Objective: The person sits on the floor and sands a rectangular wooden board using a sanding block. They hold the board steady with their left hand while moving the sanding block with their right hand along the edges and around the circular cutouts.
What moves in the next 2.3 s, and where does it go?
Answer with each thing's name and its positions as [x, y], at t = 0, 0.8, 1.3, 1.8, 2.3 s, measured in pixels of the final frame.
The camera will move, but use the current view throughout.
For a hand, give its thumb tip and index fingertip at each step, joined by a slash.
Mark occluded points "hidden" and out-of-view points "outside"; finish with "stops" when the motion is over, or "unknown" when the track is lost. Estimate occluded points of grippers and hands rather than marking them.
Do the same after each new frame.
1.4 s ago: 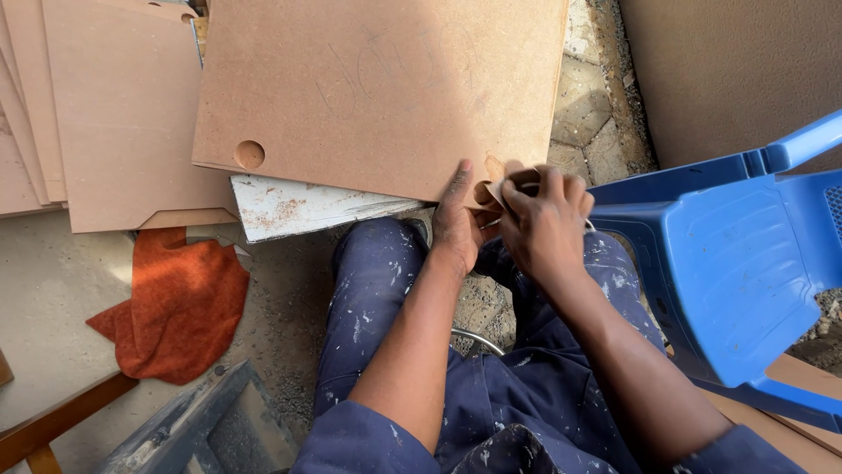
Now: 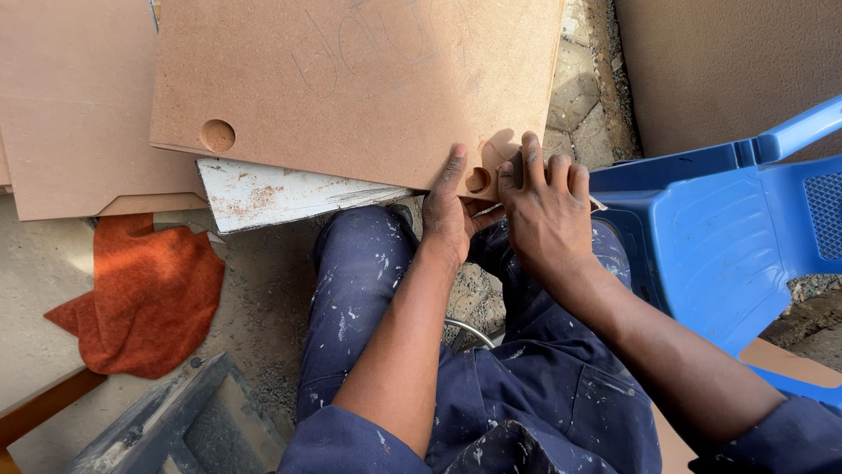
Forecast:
folded brown sandpaper: [531, 178] [535, 180] [544, 201] [520, 168] [522, 161]
right hand: [509, 190]/[507, 173] [511, 193]/[510, 172] [518, 209]/[522, 189] [493, 176]/[500, 152] [497, 167]/[499, 153]

